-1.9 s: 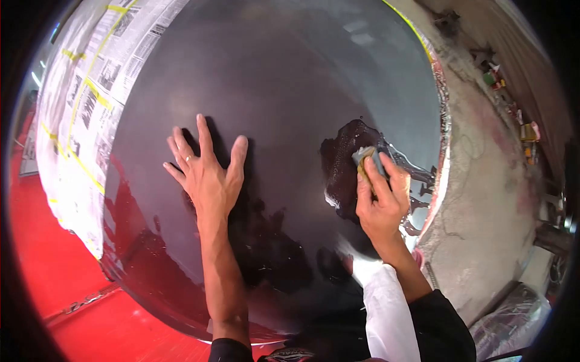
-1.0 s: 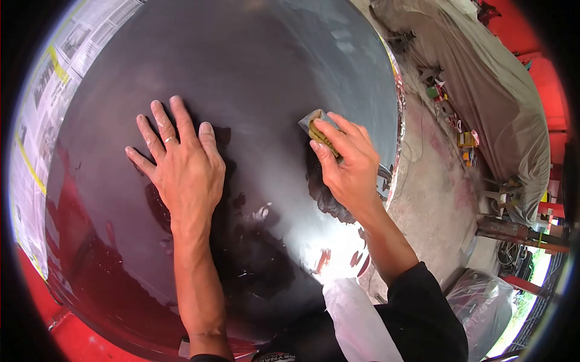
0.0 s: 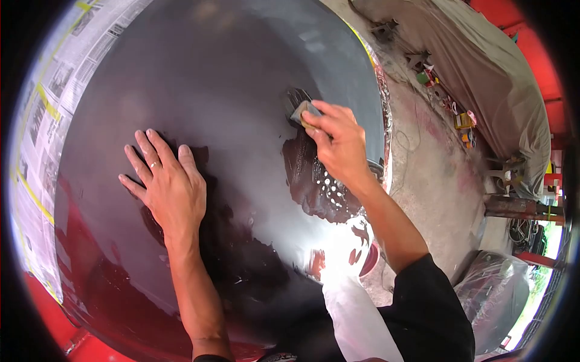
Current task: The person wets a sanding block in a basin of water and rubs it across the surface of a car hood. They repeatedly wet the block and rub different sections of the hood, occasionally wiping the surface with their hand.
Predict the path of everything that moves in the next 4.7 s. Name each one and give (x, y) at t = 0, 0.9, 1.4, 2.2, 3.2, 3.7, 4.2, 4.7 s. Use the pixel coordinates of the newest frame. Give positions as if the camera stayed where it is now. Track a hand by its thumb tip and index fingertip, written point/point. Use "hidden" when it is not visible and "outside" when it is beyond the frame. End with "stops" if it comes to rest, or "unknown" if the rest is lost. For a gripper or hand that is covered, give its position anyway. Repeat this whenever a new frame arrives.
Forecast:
sanding block wrapped in gray sandpaper: (307, 115) (308, 105) (308, 107) (307, 108) (306, 103) (272, 112) (273, 100) (314, 161)
right hand: (313, 115)/(303, 102) (314, 112)/(304, 99) (304, 113)/(301, 101) (306, 114)/(299, 102) (308, 110)/(301, 97) (284, 130)/(273, 117) (284, 122)/(274, 108) (319, 174)/(315, 159)

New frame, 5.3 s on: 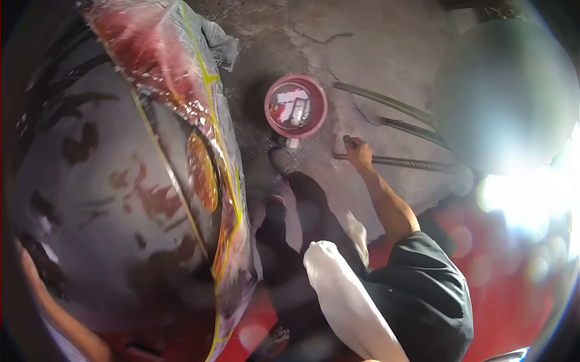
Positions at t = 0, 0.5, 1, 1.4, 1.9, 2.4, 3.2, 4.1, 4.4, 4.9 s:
sanding block wrapped in gray sandpaper: (349, 142) (288, 115) (285, 34) hidden hidden hidden hidden hidden hidden hidden
right hand: (346, 141)/(349, 134) (285, 116)/(285, 113) (273, 24)/(271, 19) unknown

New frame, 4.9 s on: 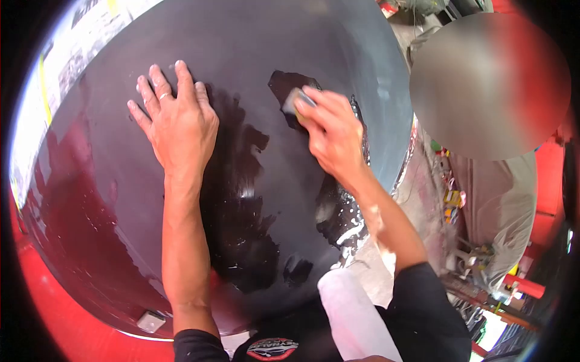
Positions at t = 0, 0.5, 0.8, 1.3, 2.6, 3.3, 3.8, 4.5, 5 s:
sanding block wrapped in gray sandpaper: (298, 103) (303, 108) (301, 109) (284, 80) (290, 112) (325, 121) (340, 118) (338, 125) (335, 130)
left hand: (196, 82)/(178, 60) (196, 83)/(179, 59) (195, 81)/(178, 58) (197, 80)/(178, 58) (197, 82)/(180, 60) (199, 83)/(196, 57) (200, 83)/(198, 57) (201, 86)/(196, 61) (247, 4)/outside
right hand: (304, 109)/(297, 94) (306, 109)/(301, 98) (302, 107)/(297, 95) (290, 91)/(285, 77) (294, 114)/(289, 101) (322, 123)/(322, 106) (336, 125)/(343, 108) (332, 138)/(340, 118) (328, 139)/(333, 122)

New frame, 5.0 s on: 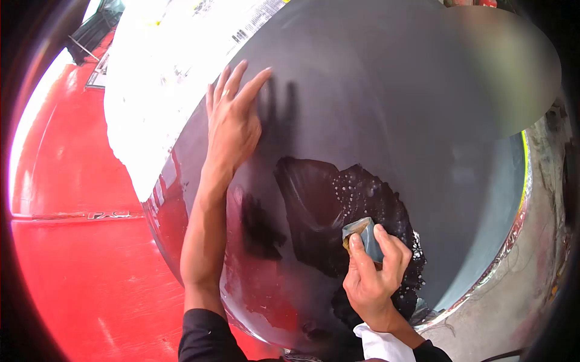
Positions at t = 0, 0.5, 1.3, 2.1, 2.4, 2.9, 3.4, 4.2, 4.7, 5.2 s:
sanding block wrapped in gray sandpaper: (362, 240) (361, 242) (362, 239) (364, 239) (364, 239) (368, 237) (372, 235) (372, 236) (247, 206) (322, 206)
left hand: (250, 100)/(267, 75) (253, 112)/(294, 86) (220, 187)/(221, 190) (279, 125)/(246, 77) (293, 175)/(275, 110) (216, 227)/(201, 211) (206, 187)/(170, 154) (211, 212)/(189, 193) (199, 180)/(174, 151) (198, 204)/(187, 161)
right hand: (354, 247)/(353, 235) (352, 250)/(350, 237) (354, 246)/(353, 235) (355, 246)/(353, 234) (354, 246)/(353, 234) (359, 243)/(360, 233) (364, 241)/(366, 230) (364, 239)/(369, 225) (256, 213)/(238, 200) (324, 216)/(319, 197)

